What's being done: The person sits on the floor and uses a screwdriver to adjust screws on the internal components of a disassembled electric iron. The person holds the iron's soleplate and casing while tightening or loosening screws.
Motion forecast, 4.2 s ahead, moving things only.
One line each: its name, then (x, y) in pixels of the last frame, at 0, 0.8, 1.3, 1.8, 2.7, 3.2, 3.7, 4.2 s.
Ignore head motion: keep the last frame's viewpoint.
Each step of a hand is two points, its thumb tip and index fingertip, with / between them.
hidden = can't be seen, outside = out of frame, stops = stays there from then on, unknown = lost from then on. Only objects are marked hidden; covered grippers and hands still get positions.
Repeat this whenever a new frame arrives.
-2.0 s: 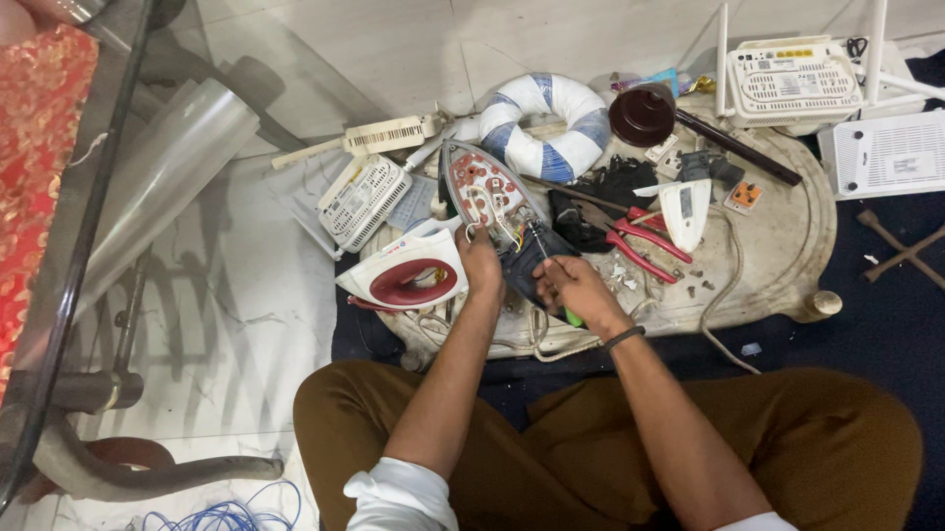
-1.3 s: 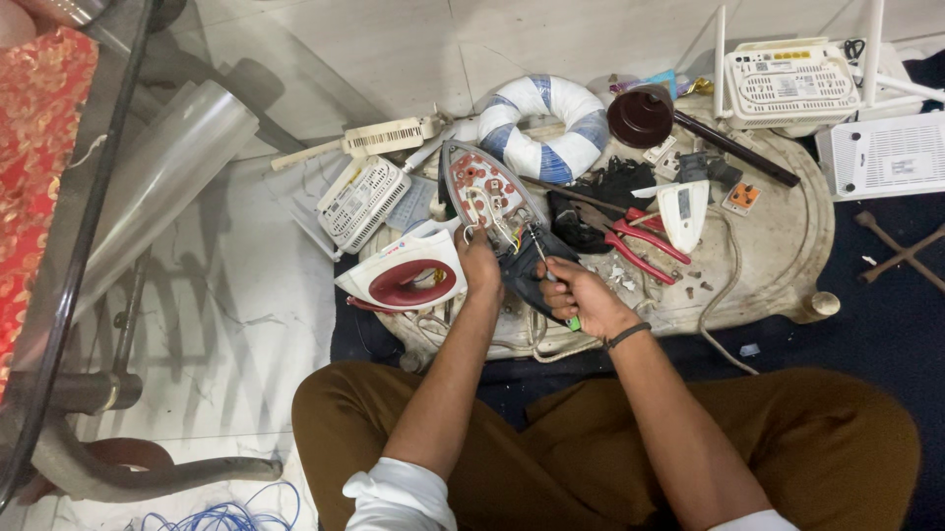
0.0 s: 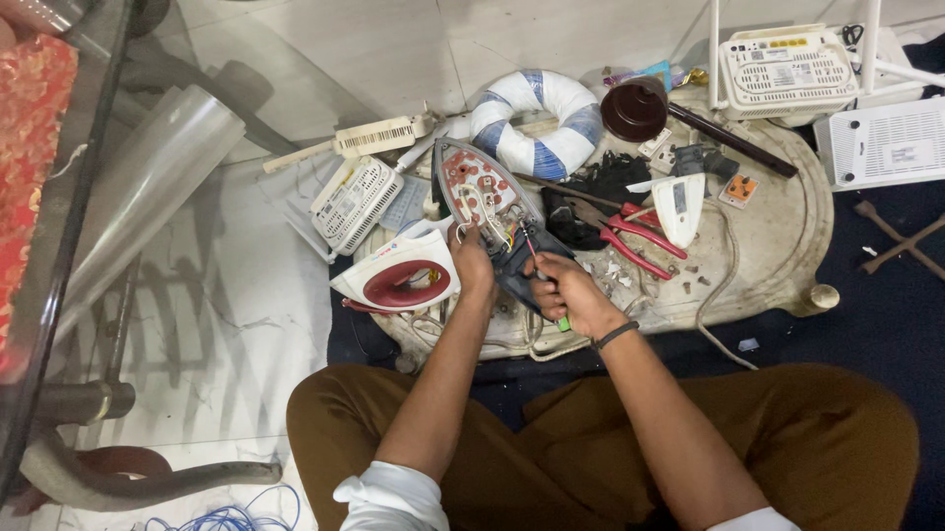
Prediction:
green-handled screwdriver: (542, 274) (553, 263) (553, 254) (545, 264) (546, 262) (542, 266) (544, 262) (537, 268)
right hand: (539, 259)/(533, 273) (547, 255)/(542, 264) (551, 256)/(552, 242) (548, 269)/(548, 254) (537, 275)/(544, 272) (528, 269)/(536, 273) (542, 279)/(530, 273) (538, 289)/(543, 275)

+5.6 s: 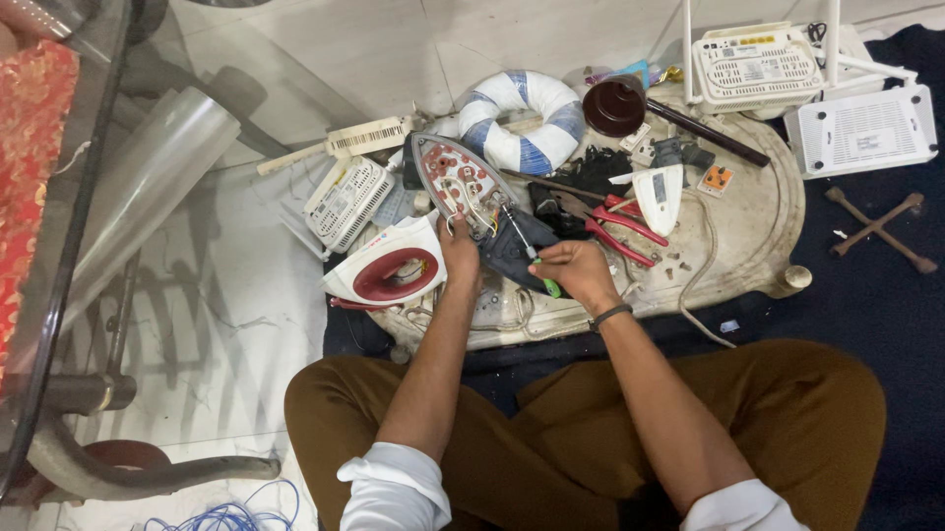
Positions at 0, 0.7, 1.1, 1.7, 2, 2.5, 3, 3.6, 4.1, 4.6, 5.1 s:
green-handled screwdriver: (533, 255) (546, 253) (544, 253) (530, 261) (543, 255) (536, 259) (544, 259) stops
right hand: (532, 271)/(538, 259) (538, 263)/(544, 260) (545, 253)/(534, 268) (522, 274)/(530, 273) (533, 262)/(535, 263) (532, 273)/(536, 263) (532, 270)/(537, 260) (547, 265)/(542, 250) (536, 266)/(542, 249) stops

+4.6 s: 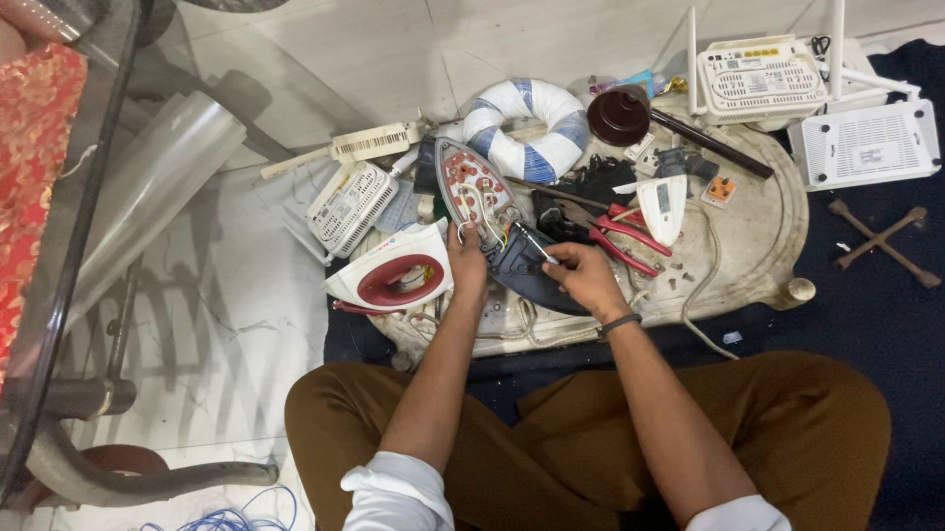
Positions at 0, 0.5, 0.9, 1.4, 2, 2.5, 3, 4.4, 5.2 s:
green-handled screwdriver: (557, 264) (552, 263) (544, 265) (539, 267) (549, 264) (537, 273) (537, 273) (546, 272) (547, 279)
right hand: (545, 266)/(544, 255) (539, 269)/(543, 257) (535, 266)/(536, 261) (533, 275)/(538, 262) (538, 265)/(544, 255) (526, 276)/(532, 267) (523, 279)/(534, 269) (535, 259)/(541, 253) (532, 260)/(539, 263)

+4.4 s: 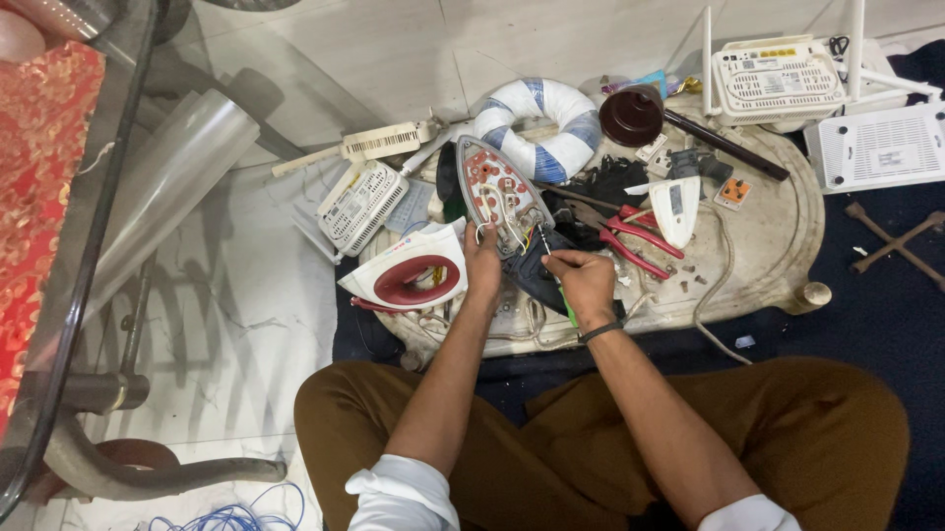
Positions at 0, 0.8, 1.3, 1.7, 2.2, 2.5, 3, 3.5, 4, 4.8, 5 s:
opened iron base with soleplate and dark casing: (509, 218) (512, 224) (512, 225) (524, 232) (525, 231) (525, 233) (520, 237) (509, 234) (498, 232) stops
green-handled screwdriver: (555, 273) (556, 280) (562, 279) (581, 256) (575, 255) (574, 258) (571, 264) (571, 251) (562, 263) stops
left hand: (489, 224)/(489, 215) (488, 226)/(490, 217) (486, 225)/(485, 216) (498, 230)/(499, 221) (502, 231)/(503, 222) (501, 234)/(502, 227) (496, 234)/(499, 227) (485, 234)/(492, 225) (471, 231)/(476, 220) stops
right hand: (544, 260)/(550, 254) (541, 261)/(548, 264) (546, 257)/(552, 260) (553, 248)/(554, 233) (548, 248)/(549, 238) (546, 251)/(546, 241) (547, 251)/(550, 239) (554, 240)/(551, 209) (545, 258)/(553, 249) (542, 262)/(540, 267) (543, 260)/(543, 263)

